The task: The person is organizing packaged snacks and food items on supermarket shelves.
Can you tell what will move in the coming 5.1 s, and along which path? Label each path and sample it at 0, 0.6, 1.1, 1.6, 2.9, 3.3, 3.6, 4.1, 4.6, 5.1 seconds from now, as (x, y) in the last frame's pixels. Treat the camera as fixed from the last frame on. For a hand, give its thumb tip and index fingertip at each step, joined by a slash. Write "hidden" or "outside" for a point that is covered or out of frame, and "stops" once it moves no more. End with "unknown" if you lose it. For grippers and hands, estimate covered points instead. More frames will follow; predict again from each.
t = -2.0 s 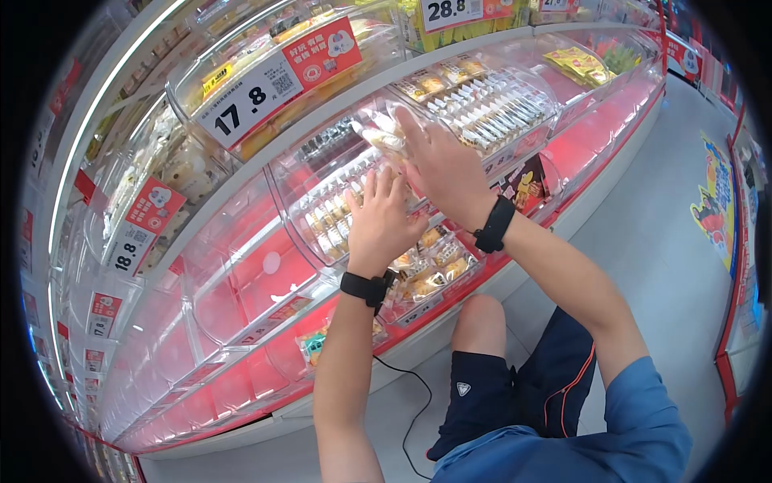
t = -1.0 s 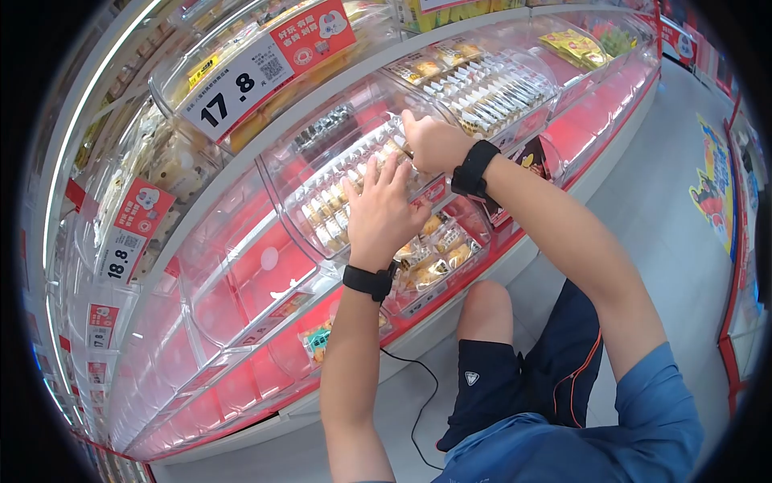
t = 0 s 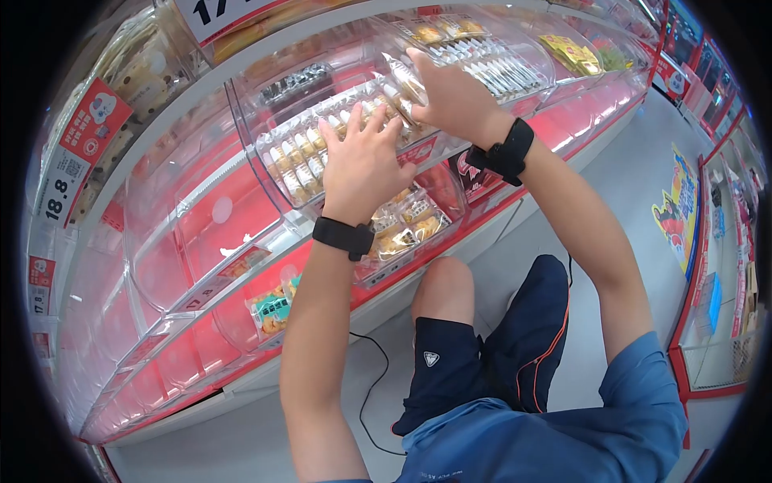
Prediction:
small bunch of wrapped pastries: (403, 89) (403, 109) (421, 105) stops
stack of wrapped yellow pastries: (414, 209) (414, 209) (414, 209) (374, 239) (405, 329) (387, 343) (417, 331) (475, 321) (484, 316) (448, 304)
left hand: (406, 164)/(393, 120) (405, 156)/(402, 113) (370, 294)/(370, 294) (330, 326)/(332, 325) (340, 316)/(358, 273) (318, 306)/(373, 295) (374, 309)/(379, 294) (391, 295)/(394, 272) (395, 298)/(398, 275) (376, 295)/(367, 266)
right hand: (422, 107)/(414, 63) (416, 115)/(414, 107) (405, 234)/(397, 221) (343, 222)/(338, 220) (405, 229)/(406, 202) (416, 223)/(415, 214) (465, 241)/(454, 231) (456, 287)/(440, 288) (458, 283)/(439, 284) (448, 289)/(435, 259)

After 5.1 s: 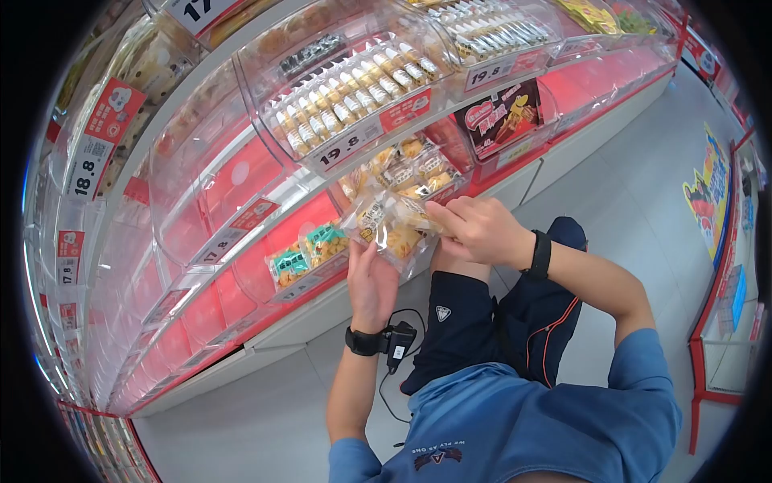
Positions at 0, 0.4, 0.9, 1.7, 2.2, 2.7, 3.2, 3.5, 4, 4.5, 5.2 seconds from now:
stack of wrapped yellow pastries: (388, 225) (352, 268) (336, 299) (387, 246) (361, 284) (343, 301) (381, 245) (366, 247) (345, 42) (315, 36) (278, 83)
left hand: (373, 242)/(368, 216) (342, 270)/(341, 254) (317, 298)/(329, 275) (355, 267)/(370, 241) (339, 296)/(348, 272) (317, 309)/(331, 285) (336, 257)/(360, 236) (307, 259)/(338, 223) (306, 47)/(346, 43) (287, 25)/(299, 22) (229, 161)/(227, 146)
right hand: (446, 239)/(431, 207) (385, 251)/(380, 228) (369, 185)/(380, 177) (417, 261)/(410, 210) (373, 255)/(372, 236) (376, 191)/(375, 188) (401, 254)/(405, 221) (392, 271)/(378, 184) (350, 33)/(345, 49) (312, 12)/(312, 24) (272, 80)/(293, 76)

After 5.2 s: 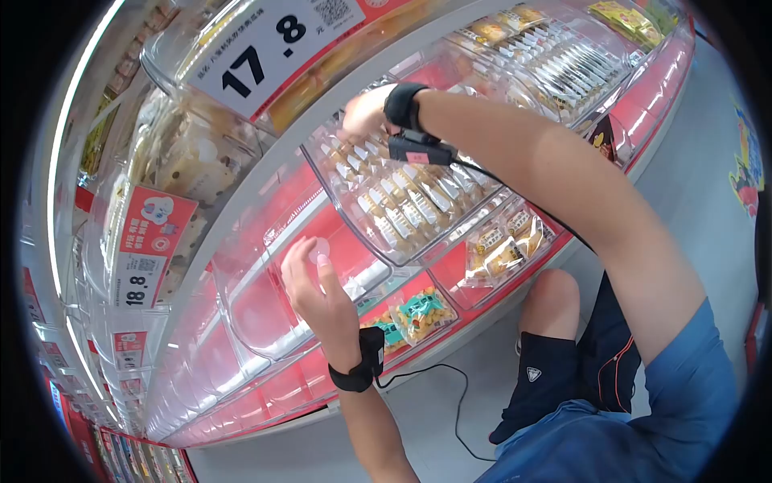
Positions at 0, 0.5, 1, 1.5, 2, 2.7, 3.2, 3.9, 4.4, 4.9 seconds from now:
stack of wrapped yellow pastries: (356, 155) (361, 140) (363, 135) (354, 134) stops
handful of wrapped yellow pastries: (504, 245) (504, 245) (504, 245) (504, 245) (492, 251) (482, 248) (504, 229) (484, 243) (494, 249) (498, 248)
left hand: (321, 261)/(314, 241) (323, 249)/(319, 236) (369, 160)/(378, 131) (382, 163)/(382, 137) stops
right hand: (346, 150)/(367, 141) (377, 130)/(395, 130) (404, 139)/(392, 132) (520, 270)/(514, 270) (493, 266)/(508, 258) (471, 262)/(484, 248) (509, 242)/(522, 232) (499, 248)/(490, 221) (513, 261)/(493, 230) (520, 258)/(502, 241)

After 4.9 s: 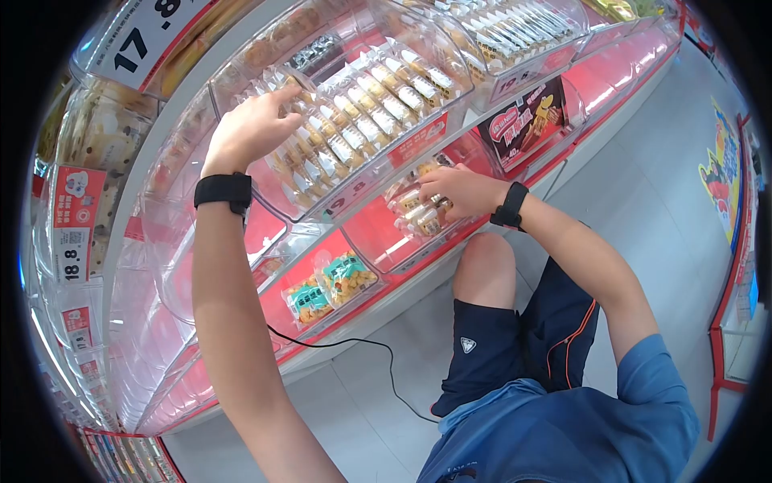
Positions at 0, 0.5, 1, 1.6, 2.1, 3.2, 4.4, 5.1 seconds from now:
handful of wrapped yellow pastries: (422, 208) (412, 204) (384, 93) (299, 67) (310, 58) (323, 64) stops
clear packet of yellow pastry: hidden hidden hidden hidden hidden (409, 184) (427, 193) (417, 197)
clear packet of yellow pastry: hidden hidden hidden hidden hidden hidden (437, 206) (435, 222)
left hand: (290, 119)/(293, 91) (289, 121)/(292, 93) (288, 125)/(291, 99) (281, 126)/(295, 98) (286, 125)/(303, 75) (281, 133)/(310, 85) stops
right hand: (448, 220)/(428, 201) (437, 212)/(425, 203) (382, 71)/(375, 66) (308, 64)/(317, 55) (330, 70)/(338, 69) (405, 180)/(404, 163) (446, 207)/(434, 184) (436, 197)/(424, 184)

